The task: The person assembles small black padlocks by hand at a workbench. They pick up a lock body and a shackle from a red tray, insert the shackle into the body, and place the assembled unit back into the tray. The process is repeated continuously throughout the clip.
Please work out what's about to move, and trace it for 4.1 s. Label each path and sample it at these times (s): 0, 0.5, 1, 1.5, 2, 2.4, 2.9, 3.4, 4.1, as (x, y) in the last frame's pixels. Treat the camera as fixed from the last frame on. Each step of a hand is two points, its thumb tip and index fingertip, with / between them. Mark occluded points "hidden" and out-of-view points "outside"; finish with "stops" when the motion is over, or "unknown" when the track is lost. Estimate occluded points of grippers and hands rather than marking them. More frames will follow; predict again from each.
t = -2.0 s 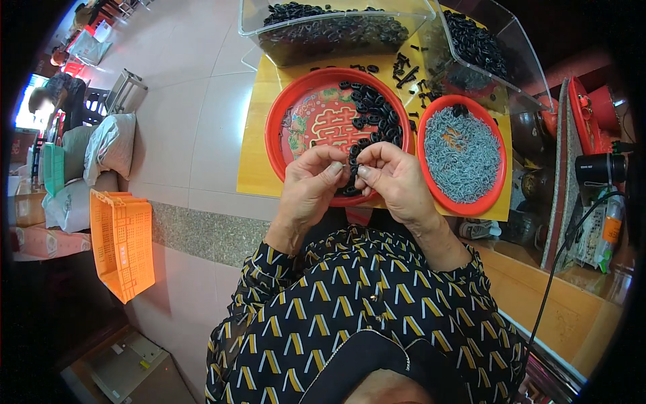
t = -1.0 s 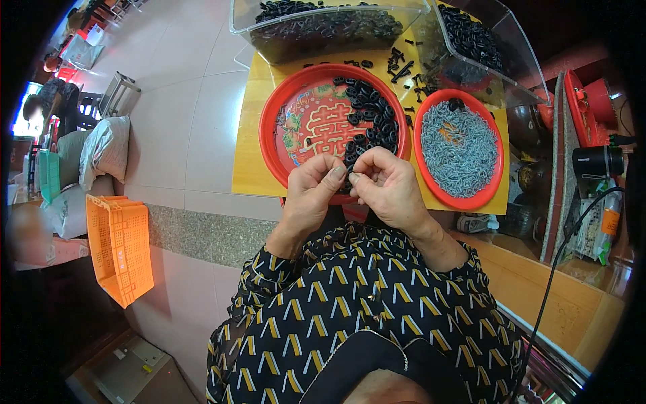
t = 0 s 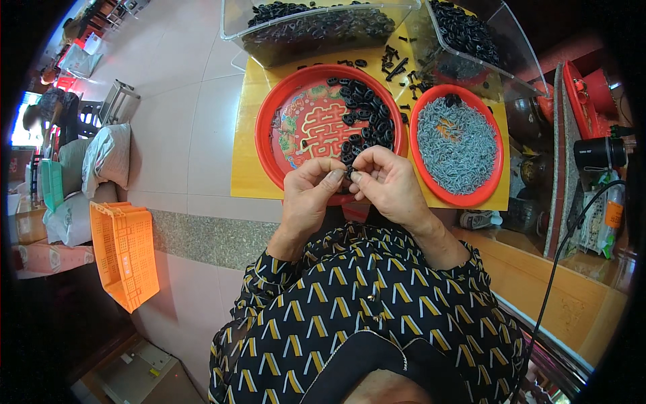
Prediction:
black plastic lock body: (349, 172) (351, 178) (354, 167) (357, 168) (359, 169) (361, 165) (362, 162) (366, 168) (379, 160)
left hand: (340, 172)/(344, 169) (343, 177)/(342, 181) (349, 172)/(350, 164) (349, 169)/(353, 167) (353, 171)/(353, 170) (355, 163)/(361, 164) (361, 164)/(363, 167) (358, 167)/(363, 171) (345, 122)/(340, 111)
right hand: (354, 174)/(354, 169) (356, 181)/(356, 178) (359, 169)/(359, 166) (361, 171)/(361, 165) (363, 171)/(364, 168) (366, 165)/(363, 161) (364, 163)/(361, 169) (368, 169)/(364, 168) (382, 162)/(378, 155)

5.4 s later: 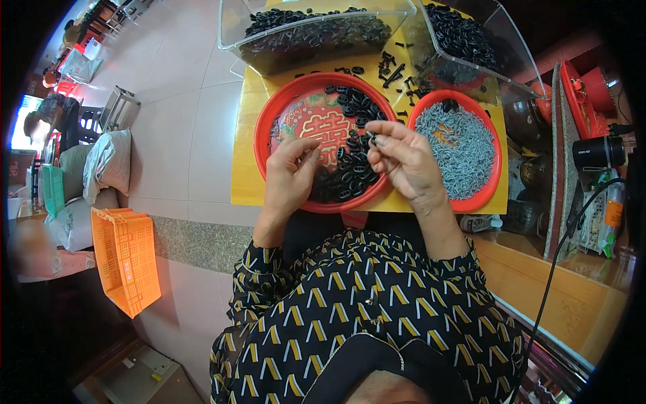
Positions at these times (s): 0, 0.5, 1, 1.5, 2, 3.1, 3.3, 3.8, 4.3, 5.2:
black plastic lock body: (372, 138) (373, 155) (353, 169) (346, 177) (345, 178) (346, 180) (345, 179) (344, 185) stops
black oval lock cover: hidden hidden (325, 171) (323, 176) (331, 177) (339, 181) stops
left hand: (317, 151)/(318, 144) (337, 157)/(338, 146) (321, 171)/(321, 164) (323, 181)/(321, 164) (331, 184)/(331, 166) (340, 188)/(342, 170) (340, 187)/(341, 170) (338, 191)/(340, 174) (344, 189)/(347, 176) (335, 196)/(331, 173)
right hand: (381, 139)/(370, 130) (380, 154)/(374, 148) (357, 168)/(354, 164) (350, 178)/(347, 174) (350, 179)/(351, 175) (350, 181)/(351, 178) (350, 181)/(350, 178) (351, 184)/(349, 179) (354, 182)/(355, 181) (349, 179)/(350, 180)

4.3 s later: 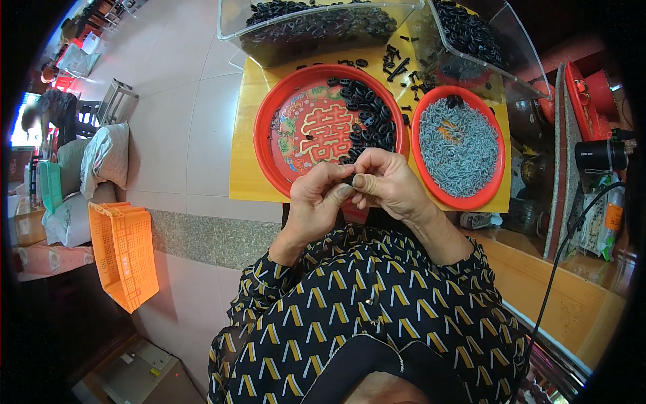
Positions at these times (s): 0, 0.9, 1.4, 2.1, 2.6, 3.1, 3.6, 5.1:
black plastic lock body: hidden hidden hidden hidden hidden hidden (343, 160) (390, 144)
left hand: (346, 185)/(350, 171) (336, 191)/(333, 168) (270, 176)/(265, 166) (302, 166)/(294, 165) (295, 172)/(294, 171) (285, 154)/(293, 147) (317, 157)/(324, 156) (317, 142)/(320, 135)
right hand: (357, 178)/(357, 177) (351, 174)/(352, 176) (365, 120)/(367, 117) (362, 129)/(364, 122) (360, 133)/(360, 122) (359, 128)/(353, 118) (347, 163)/(345, 156) (392, 144)/(392, 141)

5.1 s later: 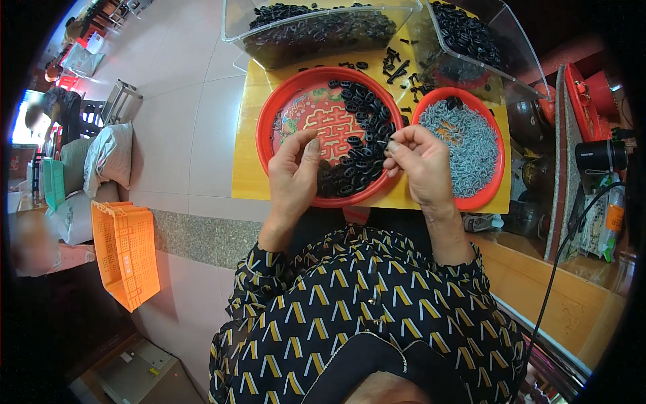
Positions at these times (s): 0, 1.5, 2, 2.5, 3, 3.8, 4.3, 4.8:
black plastic lock body: (389, 144) (347, 160) (357, 169) (352, 173) (351, 175) (351, 175) (349, 177) (347, 179)
left hand: (317, 142)/(320, 135) (335, 177)/(339, 160) (335, 181)/(337, 162) (337, 182)/(337, 163) (339, 185)/(339, 166) (338, 183)/(338, 163) (339, 187)/(338, 167) (340, 188)/(342, 169)
right hand: (391, 144)/(391, 141) (357, 160)/(354, 154) (364, 167)/(360, 163) (358, 172)/(357, 169) (356, 174)/(357, 171) (356, 177)/(359, 177) (355, 178)/(358, 178) (352, 179)/(352, 176)

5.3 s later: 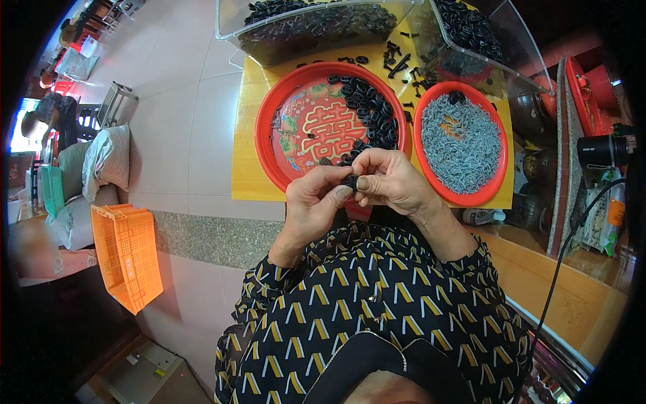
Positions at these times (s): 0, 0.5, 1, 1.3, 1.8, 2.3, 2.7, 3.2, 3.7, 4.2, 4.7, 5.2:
black plastic lock body: (352, 182) (349, 177) (342, 178) (457, 43) hidden hidden hidden hidden hidden hidden hidden hidden
black oval lock cover: (348, 182) (345, 177) (340, 178) (457, 43) hidden hidden hidden hidden hidden hidden hidden hidden
small metal shackle: hidden hidden hidden hidden hidden hidden hidden (325, 140) (319, 142) (321, 142) (313, 133) (329, 148)
left hand: (348, 190)/(348, 172) (345, 183)/(347, 165) (339, 187)/(339, 166) (294, 149)/(290, 133) (310, 137)/(306, 127) (300, 123)/(303, 116) (304, 126)/(304, 120) (318, 139)/(312, 130) (316, 147)/(310, 135) (315, 145)/(316, 135) (310, 140)/(308, 129) (325, 152)/(326, 139)
right hand: (359, 182)/(357, 175) (356, 174)/(353, 172) (349, 179)/(346, 181) (466, 54)/(455, 56) (378, 123)/(376, 116) (375, 114)/(371, 105) (370, 122)/(368, 115) (340, 137)/(333, 137) (326, 145)/(329, 146) (326, 146)/(331, 154) (333, 116)/(332, 122) (348, 150)/(342, 149)

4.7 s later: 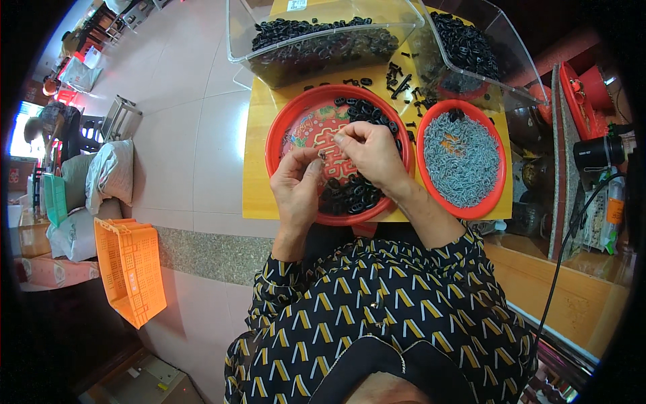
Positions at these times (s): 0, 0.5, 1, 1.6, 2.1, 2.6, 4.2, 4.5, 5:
black plastic lock body: hidden (354, 168) (354, 179) (354, 181) (365, 174) (383, 179) (356, 186) (356, 194) (360, 191)
small metal shackle: (322, 155) (338, 169) (349, 178) (352, 181) (363, 174) (381, 180) (355, 188) (355, 195) (361, 189)
left hand: (320, 161)/(318, 151) (335, 173)/(335, 161) (344, 179)/(341, 166) (348, 184)/(346, 173) (350, 176)/(348, 162) (349, 138)/(356, 129) (350, 195)/(348, 186) (345, 194)/(350, 186) (340, 198)/(343, 178)
right hand: (341, 138)/(340, 144) (356, 171)/(351, 170) (361, 183)/(358, 179) (359, 187)/(356, 184) (372, 173)/(367, 171) (388, 178)/(380, 177) (366, 182)/(359, 179) (366, 187)/(357, 184) (367, 190)/(365, 185)

